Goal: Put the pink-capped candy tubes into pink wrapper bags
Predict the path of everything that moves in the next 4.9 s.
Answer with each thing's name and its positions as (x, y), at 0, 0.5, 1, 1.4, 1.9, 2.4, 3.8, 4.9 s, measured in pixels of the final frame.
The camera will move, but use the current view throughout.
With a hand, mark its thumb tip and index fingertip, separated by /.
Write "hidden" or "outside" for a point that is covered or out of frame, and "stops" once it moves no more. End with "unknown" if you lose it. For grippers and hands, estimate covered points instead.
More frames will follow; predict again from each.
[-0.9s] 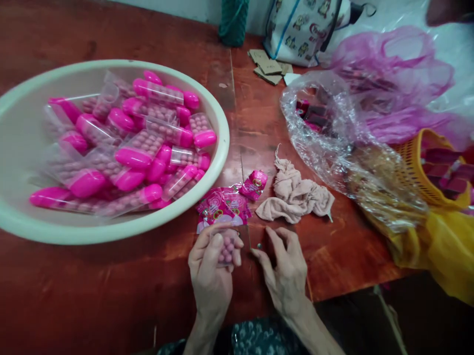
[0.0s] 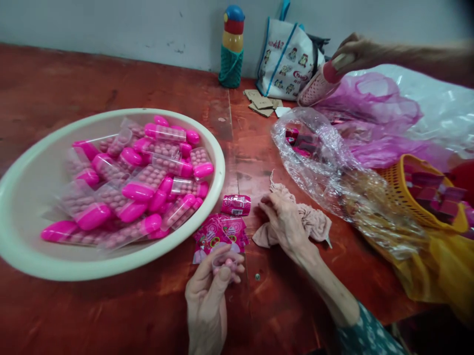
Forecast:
uncapped clear tube of pink candies: (227, 265) (226, 264) (223, 264) (212, 263) (208, 263) (211, 225) (180, 209) (154, 299)
loose pink candy balls: hidden hidden (236, 199) (236, 197) (237, 192) (237, 185) hidden hidden
left hand: (227, 266)/(225, 249) (226, 259)/(224, 245) (222, 260)/(221, 248) (216, 260)/(210, 245) (210, 259)/(209, 246) (222, 227)/(211, 209) (192, 213)/(176, 186) (167, 301)/(152, 276)
right hand: (263, 204)/(260, 209) (248, 191)/(246, 188) (243, 179)/(231, 194) (213, 212)/(202, 211) (215, 207)/(216, 212) (254, 168)/(243, 166) (211, 163)/(172, 160) (213, 249)/(214, 245)

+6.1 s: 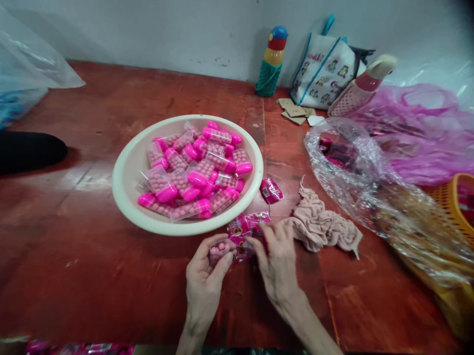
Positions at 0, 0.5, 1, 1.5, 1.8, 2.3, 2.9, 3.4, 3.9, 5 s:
flat pink wrapper bag: (244, 245) (246, 243) (252, 264) (257, 256) (259, 245) (270, 253) (262, 242) (260, 240) (247, 236) (239, 243)
beige cloth: (322, 225) (322, 225) (322, 225) (322, 225) (322, 225) (322, 225) (322, 225) (322, 225) (322, 225) (387, 211)
left hand: (232, 251)/(226, 239) (222, 245)/(225, 241) (253, 258)/(249, 251) (252, 252)/(248, 250) (261, 258)/(259, 253) (266, 258)/(262, 269) (257, 246)/(255, 252) (262, 248)/(260, 247) (248, 246)/(247, 245) (243, 244)/(234, 239)
right hand: (253, 235)/(256, 226) (254, 231)/(254, 234) (254, 245)/(253, 248) (265, 246)/(267, 256) (272, 242)/(271, 255) (295, 245)/(273, 229) (282, 239)/(269, 249) (282, 244)/(268, 233) (295, 205)/(293, 201) (383, 217)/(377, 208)

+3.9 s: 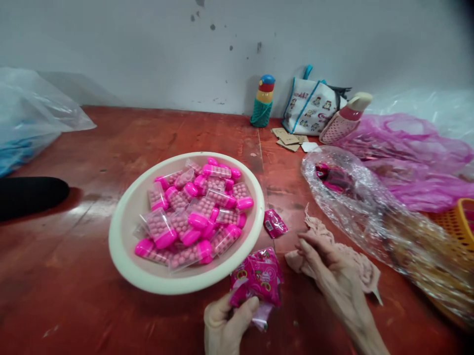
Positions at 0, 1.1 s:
flat pink wrapper bag: (254, 286) (246, 297)
beige cloth: (337, 258) (403, 253)
left hand: (256, 299)/(255, 296) (251, 297)/(241, 290)
right hand: (303, 246)/(300, 239) (401, 259)/(392, 247)

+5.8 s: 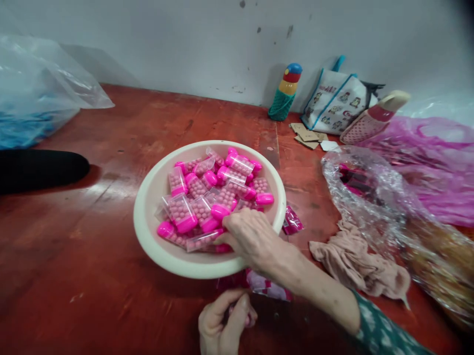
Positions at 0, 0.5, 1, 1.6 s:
uncapped clear tube of pink candies: (241, 316) hidden hidden (252, 314)
small crumpled pink wrapper: (291, 222) (291, 222) (319, 219) (306, 223)
beige cloth: (358, 263) (358, 263) (358, 263) (334, 251)
right hand: (228, 239)/(227, 240) (286, 222)/(281, 221) (314, 221)/(309, 220) (378, 272)/(369, 273)

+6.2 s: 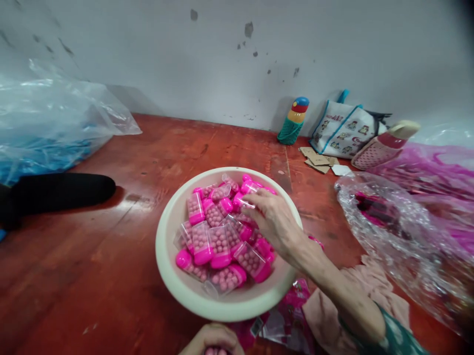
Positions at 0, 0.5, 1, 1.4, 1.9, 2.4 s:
uncapped clear tube of pink candies: hidden hidden (139, 284) (169, 259) (167, 257) (190, 256)
right hand: (248, 212)/(240, 208) (242, 229)/(225, 213) (258, 249)/(243, 232) (258, 218)/(245, 202) (247, 205)/(243, 213) (281, 226)/(267, 218)

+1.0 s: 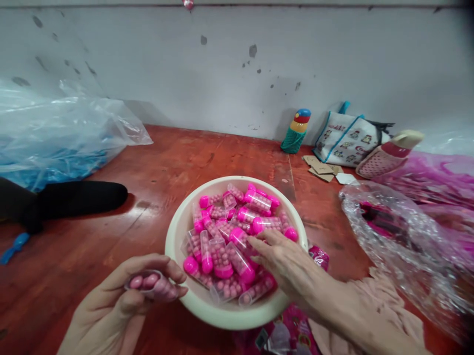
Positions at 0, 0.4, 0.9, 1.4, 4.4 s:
uncapped clear tube of pink candies: (153, 286) (179, 264) (177, 262) (199, 261) outside
left hand: (152, 282)/(160, 265) (178, 251)/(179, 242) (183, 251)/(182, 241) (199, 253)/(197, 247) outside
right hand: (262, 256)/(248, 240) (262, 226)/(249, 210) (252, 213)/(248, 221) (285, 234)/(271, 226) outside

